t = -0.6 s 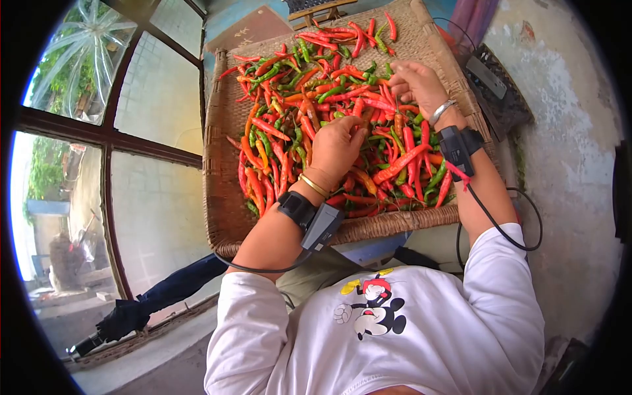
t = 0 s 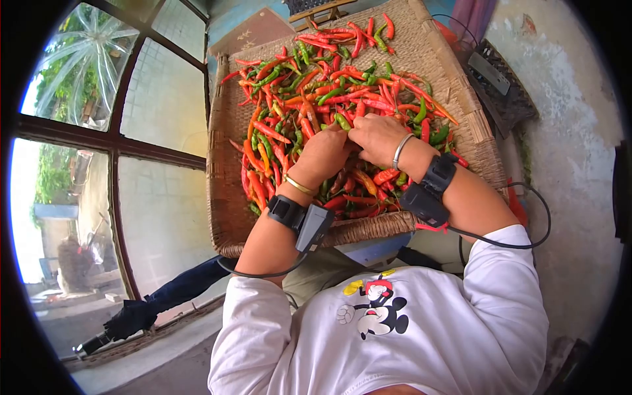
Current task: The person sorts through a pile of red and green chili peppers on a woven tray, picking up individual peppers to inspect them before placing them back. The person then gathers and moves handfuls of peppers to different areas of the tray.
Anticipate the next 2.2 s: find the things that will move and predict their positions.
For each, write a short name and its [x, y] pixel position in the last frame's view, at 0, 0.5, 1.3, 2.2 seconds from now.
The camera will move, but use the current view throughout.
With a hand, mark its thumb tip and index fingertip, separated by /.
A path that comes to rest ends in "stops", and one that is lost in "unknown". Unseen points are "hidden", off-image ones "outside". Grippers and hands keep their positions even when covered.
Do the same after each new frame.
red chili pepper: [349, 118] [344, 123] [327, 121] [376, 60]
left hand: [352, 144]/[345, 146] [348, 128]/[345, 119] [307, 98]/[311, 101] [350, 135]/[344, 124]
right hand: [362, 150]/[362, 140] [350, 124]/[356, 118] [339, 132]/[340, 134] [393, 61]/[394, 49]

